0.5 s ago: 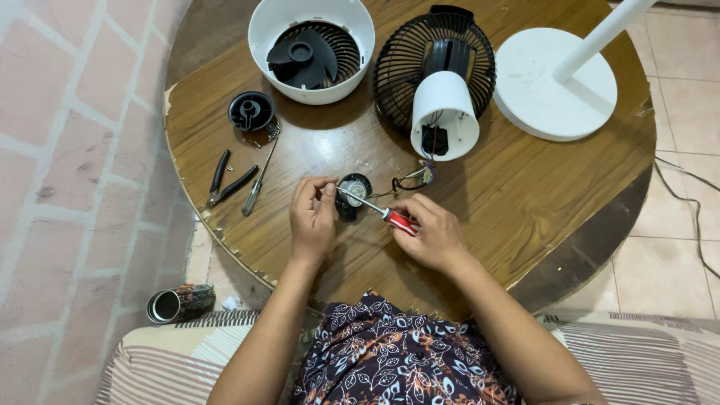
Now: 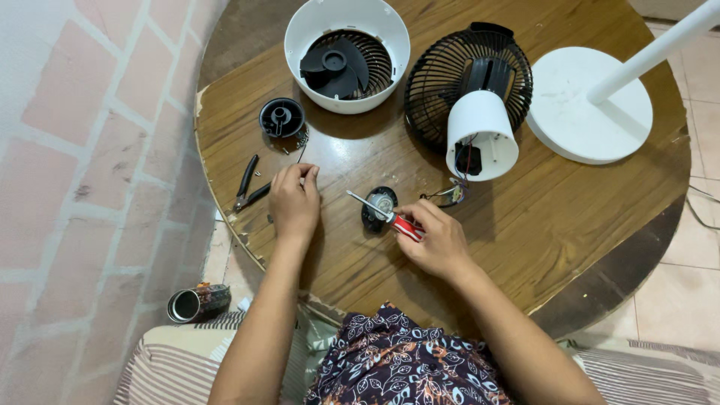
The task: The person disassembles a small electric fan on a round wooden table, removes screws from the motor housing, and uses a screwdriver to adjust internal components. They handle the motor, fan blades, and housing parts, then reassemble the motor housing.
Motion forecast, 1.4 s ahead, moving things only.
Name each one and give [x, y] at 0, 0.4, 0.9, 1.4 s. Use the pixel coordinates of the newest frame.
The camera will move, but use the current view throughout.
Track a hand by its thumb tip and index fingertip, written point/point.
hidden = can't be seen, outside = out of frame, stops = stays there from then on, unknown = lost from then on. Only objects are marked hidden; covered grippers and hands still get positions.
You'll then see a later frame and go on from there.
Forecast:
red-handled screwdriver: [390, 218] [377, 214] [364, 214] [380, 214]
left hand: [314, 169]/[311, 170] [273, 165]/[272, 156] [260, 169]/[256, 166] [278, 168]/[278, 168]
right hand: [401, 232]/[399, 211] [386, 229]/[386, 206] [375, 228]/[372, 206] [389, 227]/[387, 205]

